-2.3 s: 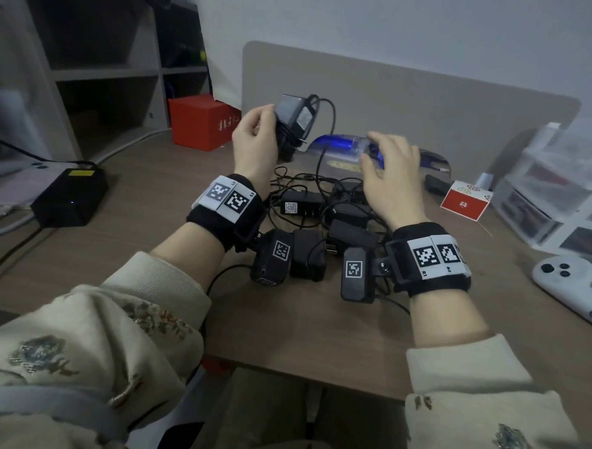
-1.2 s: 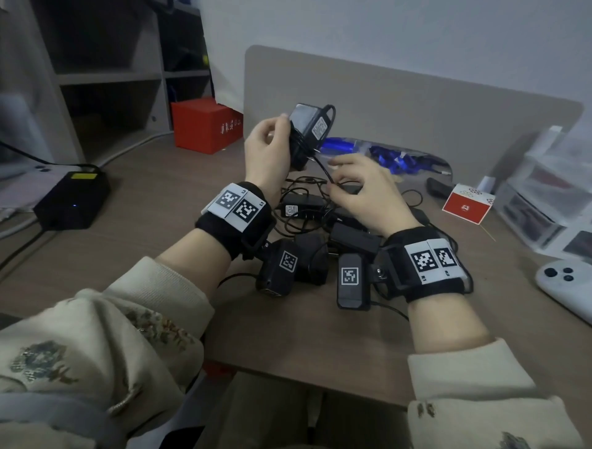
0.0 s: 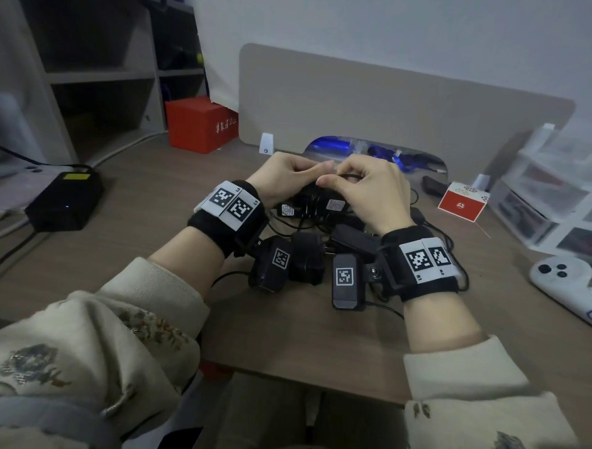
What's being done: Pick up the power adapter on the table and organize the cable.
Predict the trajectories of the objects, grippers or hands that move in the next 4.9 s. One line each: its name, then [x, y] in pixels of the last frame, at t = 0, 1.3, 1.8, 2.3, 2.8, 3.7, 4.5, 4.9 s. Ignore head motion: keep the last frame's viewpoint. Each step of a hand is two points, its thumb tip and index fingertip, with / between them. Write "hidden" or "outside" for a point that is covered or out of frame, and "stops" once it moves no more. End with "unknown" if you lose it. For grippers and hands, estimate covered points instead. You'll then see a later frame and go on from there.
black power adapter with cable: [324, 193] [305, 146] [308, 155] [313, 170] [330, 172] [335, 166] [328, 168] [326, 169]
left hand: [331, 164]/[335, 176] [282, 118]/[271, 120] [285, 124]/[273, 124] [304, 139]/[290, 135] [322, 145]/[317, 146] [326, 142]/[335, 158] [332, 161]/[329, 157] [328, 162]/[327, 154]
right hand: [315, 173]/[338, 181] [313, 177]/[300, 188] [303, 194]/[330, 213] [305, 176]/[311, 197] [315, 166]/[348, 165] [323, 159]/[330, 161] [338, 156]/[349, 151] [354, 158]/[354, 147]

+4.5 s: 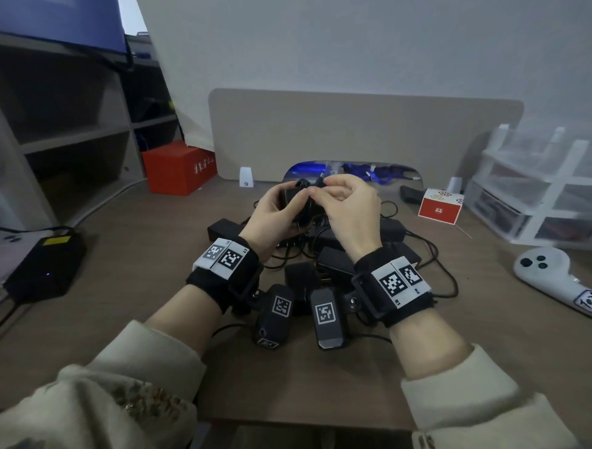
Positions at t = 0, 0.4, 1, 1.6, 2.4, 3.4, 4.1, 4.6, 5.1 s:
black power adapter with cable: [303, 197] [302, 198] [282, 190] [291, 196] [300, 203] [294, 213] [303, 210] [300, 215] [302, 210]
left hand: [306, 191]/[304, 186] [302, 192]/[301, 184] [278, 172]/[275, 178] [285, 188]/[279, 183] [288, 188]/[298, 188] [293, 196]/[294, 198] [306, 211]/[296, 212] [302, 219]/[290, 228] [303, 214]/[292, 214]
right hand: [311, 186]/[321, 179] [327, 185]/[324, 176] [299, 196]/[294, 187] [315, 205]/[309, 198] [313, 202]/[307, 199] [294, 210]/[300, 205] [309, 201]/[314, 198] [303, 209]/[304, 204] [302, 214]/[303, 209]

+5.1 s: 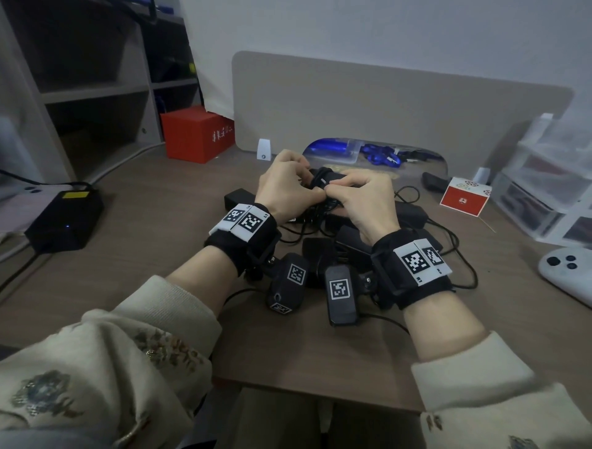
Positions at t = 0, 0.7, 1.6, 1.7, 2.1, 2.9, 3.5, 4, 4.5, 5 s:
black power adapter with cable: [324, 185] [333, 185] [334, 181] [335, 180] [331, 183] [326, 185] [322, 193] [326, 164] [43, 71] outside
left hand: [324, 189]/[314, 189] [342, 192]/[327, 191] [326, 166]/[319, 177] [335, 172]/[320, 176] [327, 176]/[315, 180] [309, 161]/[314, 166] [304, 154]/[307, 162] [312, 131]/[327, 157] outside/[27, 62] unknown
right hand: [324, 189]/[326, 184] [329, 176]/[332, 177] [335, 174]/[347, 160] [341, 170]/[346, 160] [344, 169]/[338, 163] [344, 172]/[334, 164] [333, 178]/[322, 170] [343, 134]/[344, 136] [12, 1]/[2, 3] unknown

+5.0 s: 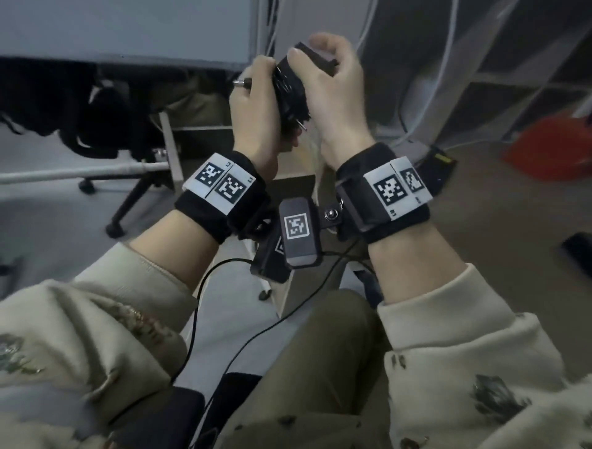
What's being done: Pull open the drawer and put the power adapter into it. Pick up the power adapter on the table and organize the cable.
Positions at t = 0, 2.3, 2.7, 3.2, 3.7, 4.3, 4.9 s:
left hand: [271, 68]/[289, 85] [186, 153]/[183, 135] [204, 110]/[210, 103] [304, 70]/[323, 61] outside outside outside
right hand: [293, 58]/[305, 47] [203, 157]/[206, 159] [222, 131]/[222, 131] [317, 72]/[315, 79] outside outside outside

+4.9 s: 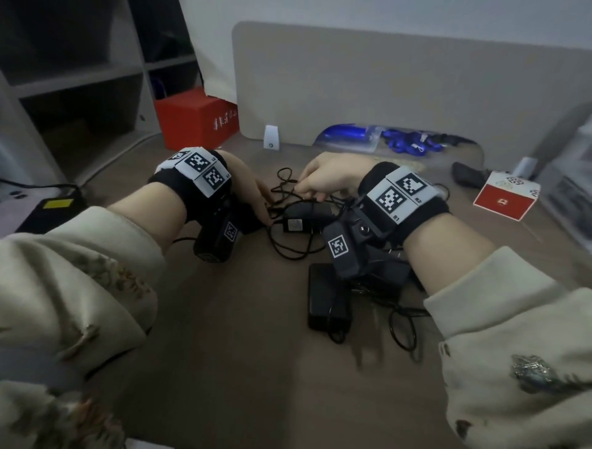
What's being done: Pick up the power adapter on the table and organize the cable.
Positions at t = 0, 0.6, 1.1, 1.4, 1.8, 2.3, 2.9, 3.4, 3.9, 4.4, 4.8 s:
black power adapter with cable: [246, 217] [258, 145] [271, 120] [292, 142] [312, 149] [297, 152] [299, 163] [302, 182] [303, 188] [303, 176] [315, 120]
left hand: [268, 221]/[271, 201] [272, 111]/[263, 148] [241, 68]/[287, 118] [305, 103]/[301, 146] [318, 131]/[320, 149] [311, 142]/[298, 145] [316, 157]/[290, 153] [311, 154]/[290, 177] [316, 154]/[285, 183] [312, 135]/[297, 177] [292, 84]/[305, 119]
right hand: [294, 186]/[297, 190] [301, 147]/[302, 157] [307, 155]/[309, 172] [310, 159]/[310, 178] [322, 148]/[316, 160] [324, 167]/[312, 178] [309, 177]/[316, 193] [301, 171]/[312, 182] [306, 151]/[319, 163] [323, 141]/[320, 154] [333, 137]/[320, 152]

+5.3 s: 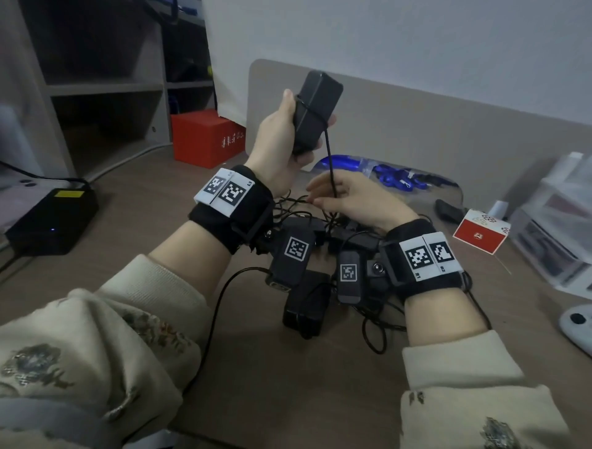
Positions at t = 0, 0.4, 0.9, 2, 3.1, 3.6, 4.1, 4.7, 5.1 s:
black power adapter with cable: [314, 111] [290, 131] [259, 134] [287, 146] [312, 164] [310, 187] [312, 193] [327, 154] [308, 156]
left hand: [286, 93]/[317, 105] [261, 111]/[274, 128] [230, 119]/[243, 135] [266, 121]/[268, 142] [314, 132]/[297, 154] [326, 164]/[311, 173] [322, 162]/[305, 181] [321, 118]/[318, 146] [297, 133]/[301, 146]
right hand: [311, 202]/[307, 192] [328, 195]/[335, 201] [376, 163]/[368, 183] [365, 181]/[369, 154] [310, 186]/[304, 194] [318, 173]/[333, 184] [326, 161]/[339, 171] [345, 148]/[329, 156] [325, 169]/[317, 180]

